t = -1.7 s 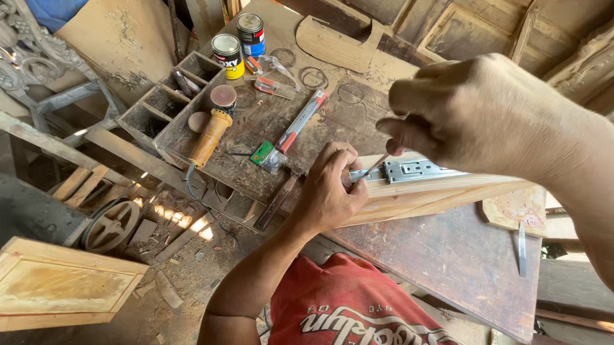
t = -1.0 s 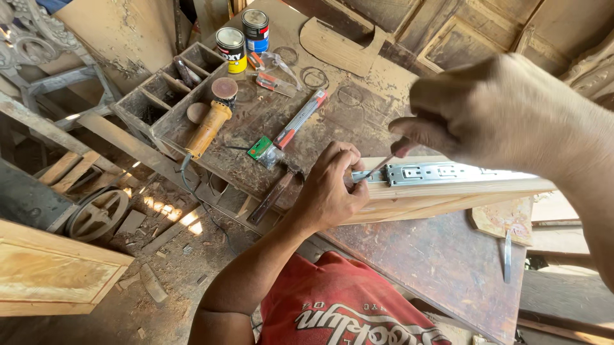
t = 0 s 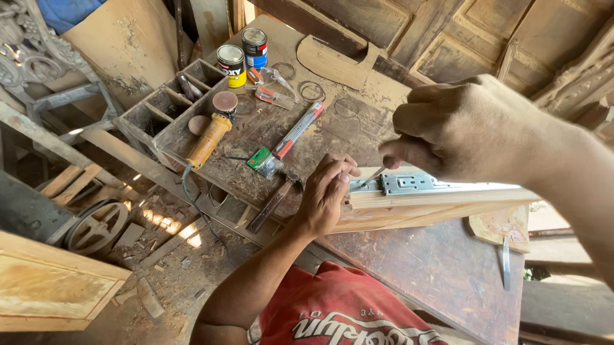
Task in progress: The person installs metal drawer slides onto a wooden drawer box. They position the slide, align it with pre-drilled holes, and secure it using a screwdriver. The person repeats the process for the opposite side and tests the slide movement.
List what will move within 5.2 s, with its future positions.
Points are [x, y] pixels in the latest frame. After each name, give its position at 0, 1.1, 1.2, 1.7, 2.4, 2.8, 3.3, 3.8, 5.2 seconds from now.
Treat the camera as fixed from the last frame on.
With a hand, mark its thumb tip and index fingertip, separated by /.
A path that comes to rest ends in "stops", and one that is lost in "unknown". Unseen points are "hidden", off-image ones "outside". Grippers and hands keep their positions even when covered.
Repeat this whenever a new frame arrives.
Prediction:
wooden drawer box: [427, 205] [416, 206] [415, 201] [426, 202] [425, 201] [431, 201] [425, 201] [418, 202] [462, 257]
red-handled screwdriver: [392, 161] [379, 156] [372, 147] [390, 146] [393, 149] [399, 144] [393, 144] [406, 150] [468, 284]
metal drawer slide outer rail: [446, 185] [449, 182] [448, 175] [457, 178] [462, 179] [467, 179] [449, 176] [432, 175] [459, 285]
left hand: [342, 171]/[353, 174] [337, 156]/[346, 160] [332, 153]/[342, 159] [345, 150]/[355, 155] [351, 154]/[361, 158] [355, 153]/[365, 158] [356, 157]/[365, 164] [358, 158]/[366, 166] [339, 252]/[346, 249]
right hand: [397, 159]/[419, 144] [380, 149]/[403, 136] [371, 146]/[384, 129] [394, 152]/[396, 133] [398, 139]/[400, 116] [405, 131]/[415, 124] [399, 147]/[410, 133] [415, 154]/[429, 140] [477, 302]/[478, 276]

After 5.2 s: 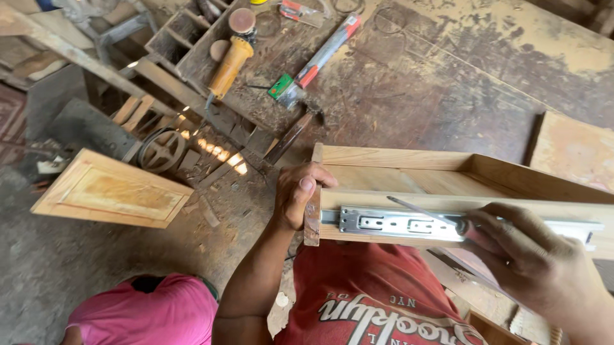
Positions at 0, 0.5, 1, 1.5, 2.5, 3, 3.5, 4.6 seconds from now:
wooden drawer box: [451, 195] [473, 206] [421, 203] [426, 199] [383, 188] [421, 163] [431, 144] [428, 141]
red-handled screwdriver: [462, 226] [527, 234] [597, 242] [549, 223] outside outside [611, 130] outside
metal drawer slide outer rail: [451, 226] [448, 228] [431, 223] [444, 205] [537, 216] [567, 174] [571, 130] outside
left hand: [306, 184]/[325, 184] [304, 192]/[322, 188] [287, 170]/[307, 174] [274, 157]/[299, 161] [235, 135]/[260, 145] [254, 106]/[278, 114] [333, 75]/[337, 63] [423, 119]/[418, 116]
right hand: [469, 246]/[476, 218] [451, 255]/[450, 223] [571, 270]/[601, 231] [528, 248]/[533, 217] outside outside [561, 143]/[556, 122] [575, 152]/[575, 129]

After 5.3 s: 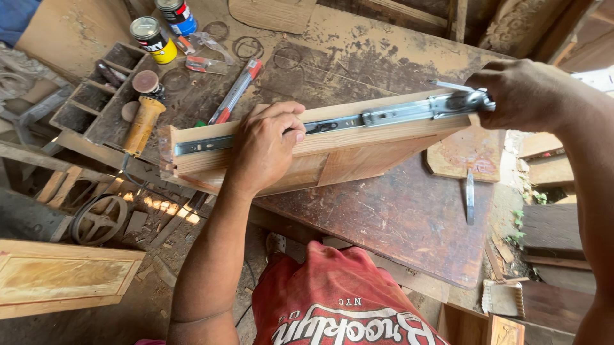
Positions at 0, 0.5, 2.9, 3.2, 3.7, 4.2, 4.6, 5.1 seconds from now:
wooden drawer box: [321, 149] [316, 140] [371, 160] [313, 157] [303, 153] [299, 147] [290, 148] [289, 145]
red-handled screwdriver: [480, 93] [537, 173] hidden [487, 131] [472, 139] [475, 131] [442, 118] [403, 116]
metal drawer slide outer rail: [446, 105] [521, 182] [451, 229] stops
left hand: [301, 133]/[299, 133] [304, 130]/[301, 126] [190, 158]/[190, 163] [107, 128]/[97, 122] [272, 140]/[278, 134] [310, 111]/[314, 97] [310, 115]/[320, 100] [319, 111]/[317, 102]
right hand: [487, 118]/[474, 96] [520, 194]/[520, 186] [472, 106]/[468, 100] [470, 120]/[460, 127] [441, 127]/[444, 140] [443, 128]/[450, 139] [457, 154]/[443, 123] [414, 134]/[409, 126]

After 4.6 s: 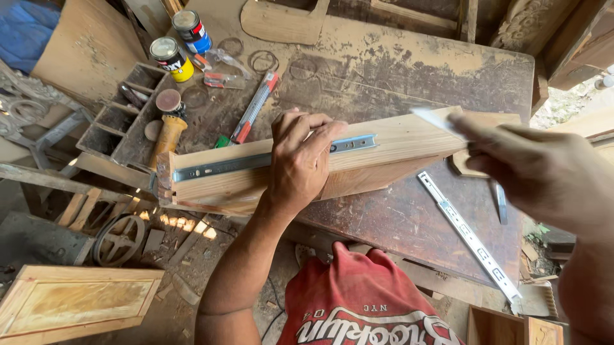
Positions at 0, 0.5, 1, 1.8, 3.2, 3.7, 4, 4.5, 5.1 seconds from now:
red-handled screwdriver: [460, 129] [430, 131] [427, 130] [380, 118] [379, 115] [370, 104] [366, 98] [362, 83] [355, 93]
left hand: [330, 131]/[341, 117] [339, 127]/[338, 119] [342, 129]/[341, 122] [334, 145]/[344, 132] [333, 146]/[345, 132] [348, 140]/[346, 126] [348, 137]/[343, 128] [346, 133]/[343, 126] [344, 129]/[343, 124]
right hand: [477, 164]/[461, 134] [443, 149]/[437, 141] [455, 144]/[445, 129] [383, 127]/[387, 103] [369, 123]/[384, 92] [368, 106]/[373, 78] [360, 104]/[369, 60] [348, 95]/[330, 53] [335, 84]/[337, 22]

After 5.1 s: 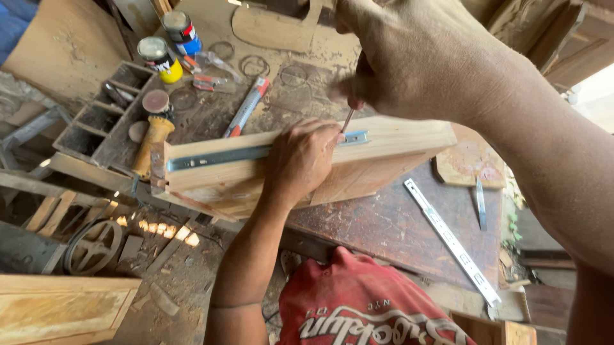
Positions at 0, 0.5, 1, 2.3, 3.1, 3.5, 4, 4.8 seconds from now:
wooden drawer box: [302, 167] [302, 168] [297, 166] [303, 161] [293, 157] [298, 176] [386, 235] [374, 247]
red-handled screwdriver: [357, 100] [358, 99] [353, 98] [355, 89] [331, 104] [372, 149] [471, 327] outside
left hand: [341, 136]/[340, 131] [336, 131]/[340, 128] [322, 127]/[340, 118] [360, 137]/[347, 117] [314, 124]/[300, 91] [326, 162]/[309, 152] [399, 273]/[392, 250] [384, 312]/[383, 296]
right hand: [339, 90]/[345, 33] [340, 81]/[368, 47] [351, 99]/[345, 67] [350, 104]/[353, 79] [327, 96]/[326, 74] [372, 154]/[377, 132] outside/[481, 341] outside

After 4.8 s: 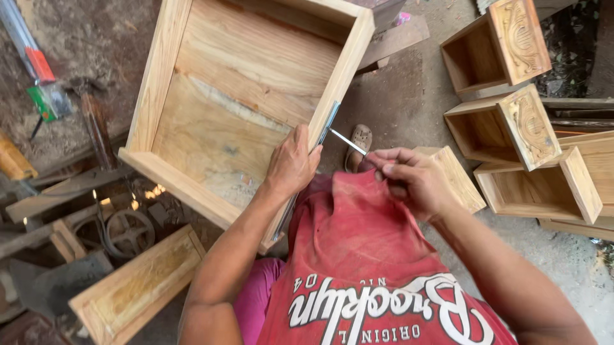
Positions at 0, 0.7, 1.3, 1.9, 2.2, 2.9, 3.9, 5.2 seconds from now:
wooden drawer box: [249, 110] [251, 107] [252, 97] [255, 98] [250, 96] [250, 105] [233, 119] [104, 176]
red-handled screwdriver: [372, 158] [362, 160] [360, 166] [362, 168] [359, 162] [355, 162] [409, 140] hidden
metal drawer slide outer rail: [146, 182] [146, 182] [146, 182] [146, 182] [146, 182] [146, 182] [146, 182] outside
left hand: [319, 152]/[306, 140] [315, 153]/[305, 120] [308, 151]/[302, 129] [305, 150]/[300, 126] [306, 152]/[300, 129] [304, 148]/[301, 124] [292, 164]/[286, 142] [88, 190]/[42, 192]
right hand: [381, 175]/[374, 157] [377, 183]/[366, 156] [368, 175]/[360, 168] [368, 182]/[371, 155] [369, 171]/[359, 165] [370, 186]/[363, 167] [432, 161]/[415, 127] outside

